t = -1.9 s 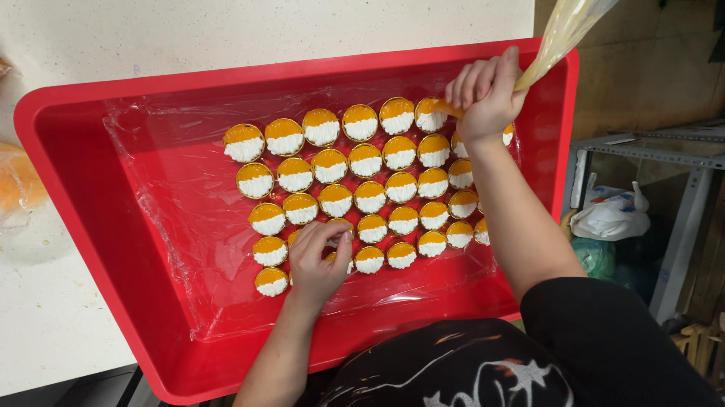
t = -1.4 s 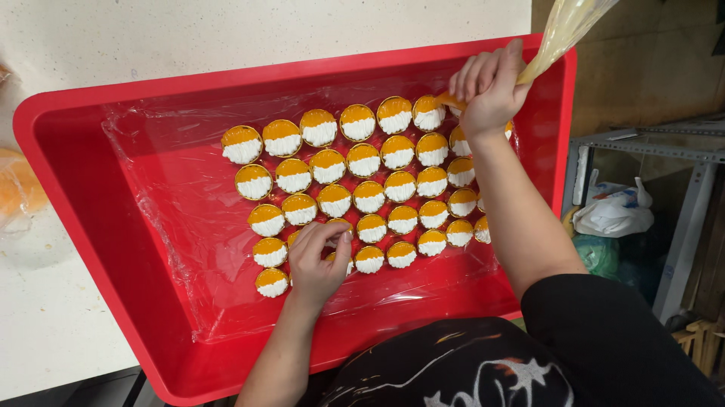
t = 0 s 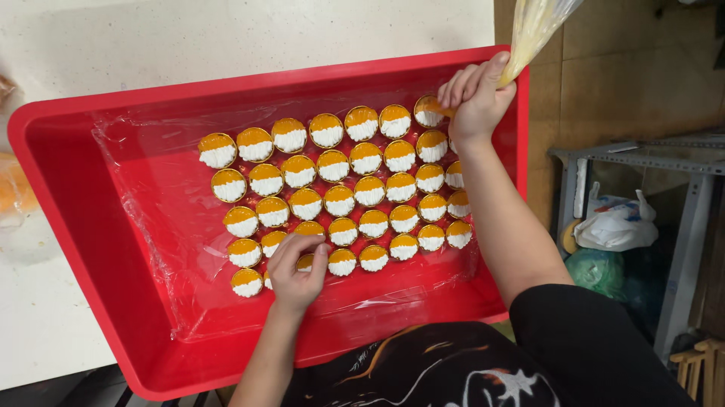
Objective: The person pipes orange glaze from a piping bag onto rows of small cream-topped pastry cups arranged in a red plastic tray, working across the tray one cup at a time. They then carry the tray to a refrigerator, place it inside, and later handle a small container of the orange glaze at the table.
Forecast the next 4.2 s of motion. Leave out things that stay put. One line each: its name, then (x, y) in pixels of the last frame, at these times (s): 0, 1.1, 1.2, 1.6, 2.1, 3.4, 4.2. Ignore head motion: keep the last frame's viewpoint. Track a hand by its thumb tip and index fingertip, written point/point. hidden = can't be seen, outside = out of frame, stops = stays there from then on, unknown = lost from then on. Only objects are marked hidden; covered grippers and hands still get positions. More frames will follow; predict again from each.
clear piping bag of orange glaze: (509, 74) (519, 73) (518, 75) (525, 73) (532, 71) (544, 66) (545, 66)
right hand: (506, 57)/(476, 97) (517, 50)/(489, 94) (512, 51)/(488, 95) (522, 48)/(494, 92) (529, 47)/(501, 89) (545, 39)/(512, 84) (548, 38)/(515, 82)

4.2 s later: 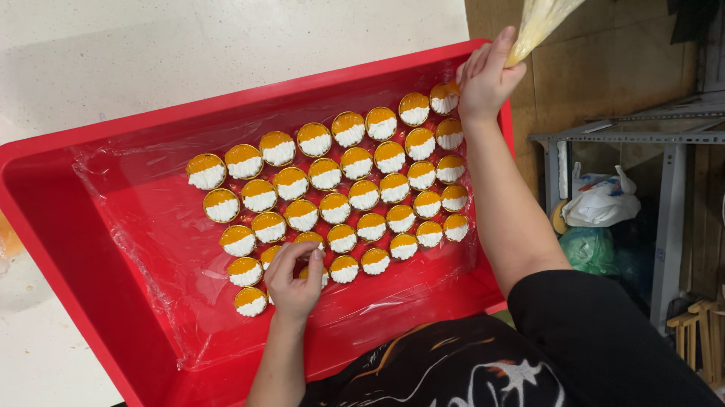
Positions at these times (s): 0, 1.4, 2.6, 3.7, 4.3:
clear piping bag of orange glaze: (514, 57) (524, 36) (458, 264) (499, 384) (550, 339)
left hand: (316, 250)/(314, 245) (320, 236)/(319, 230) (386, 253)/(384, 211) (424, 357)/(436, 334) (539, 391)/(553, 381)
right hand: (514, 30)/(488, 75) outside/(498, 44) (433, 253)/(394, 237) (513, 340)/(482, 353) (571, 311)/(561, 333)

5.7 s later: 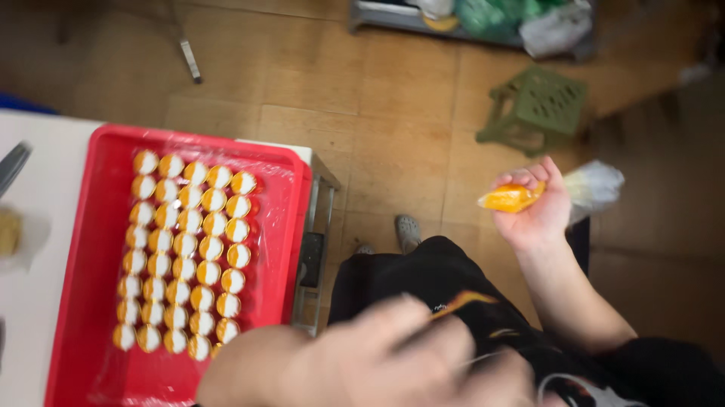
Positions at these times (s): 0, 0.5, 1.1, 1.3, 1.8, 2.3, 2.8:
clear piping bag of orange glaze: (542, 192) (551, 247) (655, 236) (688, 244) outside outside outside
left hand: (472, 377)/(493, 383) (491, 264)/(498, 247) (626, 248)/(649, 232) (655, 244)/(687, 229) (694, 203)/outside (714, 223)/outside (720, 307)/outside
right hand: (546, 159)/(545, 183) (565, 214)/(557, 235) (670, 205)/(663, 224) (707, 213)/(699, 232) outside outside outside

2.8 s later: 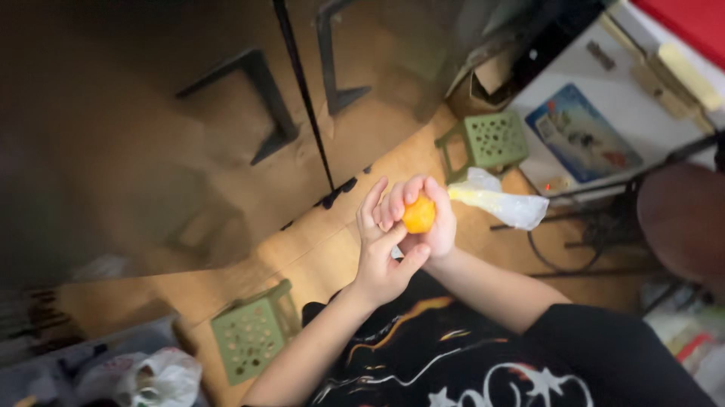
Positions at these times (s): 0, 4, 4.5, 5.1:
left hand: (428, 248)/(416, 218) outside outside outside
right hand: (432, 180)/(413, 202) (542, 196)/(538, 195) (527, 154)/(523, 156) (506, 120)/(503, 122)

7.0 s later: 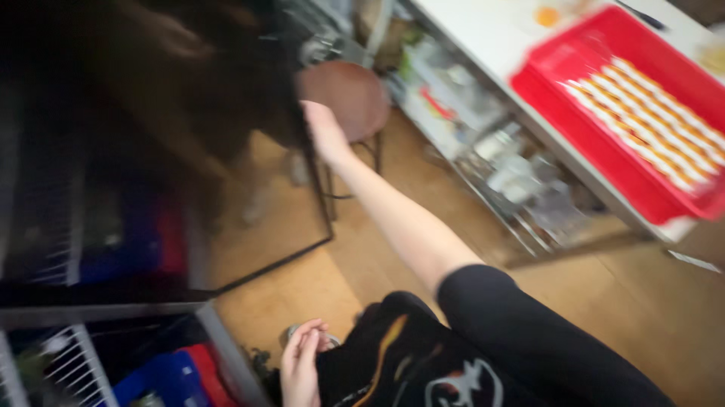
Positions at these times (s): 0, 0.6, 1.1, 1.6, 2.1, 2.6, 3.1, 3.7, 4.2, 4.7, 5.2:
dark glossy refrigerator door: (159, 147) (291, 326) hidden hidden hidden hidden hidden hidden hidden hidden hidden
small clear cup of orange pieces: (547, 14) (547, 14) (547, 14) (547, 14) (547, 14) (554, 17) (530, 42) (492, 31) (501, 22) stops
piece of clear cling film: hidden hidden hidden hidden outside outside (552, 11) (505, 6) outside stops
left hand: (315, 331)/(321, 320) (412, 365)/(414, 348) (446, 277)/(447, 271) (537, 186)/(528, 189) (532, 58)/(532, 57) (564, 26)/(553, 35) (518, 40)/(520, 46) (477, 23)/(476, 24) (493, 17)/(491, 14) (504, 21)/(503, 20) (508, 26)/(508, 22)
right hand: (290, 85)/(268, 89) (387, 316)/(371, 336) (486, 262)/(475, 271) (581, 207)/(572, 210) (560, 124)/(552, 126) (553, 94)/(546, 96) (537, 44)/(554, 49) (505, 33)/(498, 41) (518, 20)/(513, 27) (534, 7)/(528, 13) outside

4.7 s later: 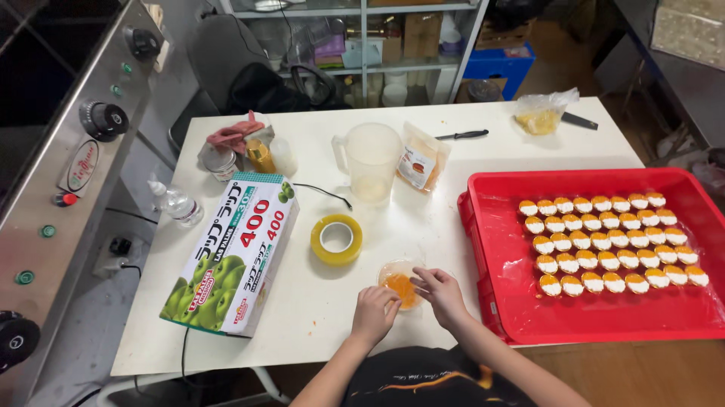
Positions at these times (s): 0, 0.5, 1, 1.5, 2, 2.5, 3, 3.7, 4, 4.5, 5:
small clear cup of orange pieces: (401, 286) (405, 294) (412, 296) (421, 316) (417, 316) (418, 315) (424, 313) (422, 314) (424, 307) stops
piece of clear cling film: (400, 277) (399, 278) (384, 288) (394, 295) stops
left hand: (406, 298)/(401, 293) (410, 292)/(404, 286) (371, 290)/(374, 289) (407, 312)/(398, 287) (397, 311)/(391, 295) (399, 319)/(390, 301) (406, 317)/(396, 299) (405, 315)/(397, 299) (405, 305)/(398, 289) (407, 310)/(403, 296) (410, 314)/(407, 301)
right hand: (418, 262)/(416, 268) (409, 263)/(383, 269) (410, 301)/(405, 292) (406, 322)/(406, 316) (418, 319)/(406, 299) (412, 319)/(412, 320) (418, 321)/(415, 316) (410, 324)/(413, 322) (415, 311)/(409, 302) (428, 305)/(427, 302) (425, 301)/(426, 302)

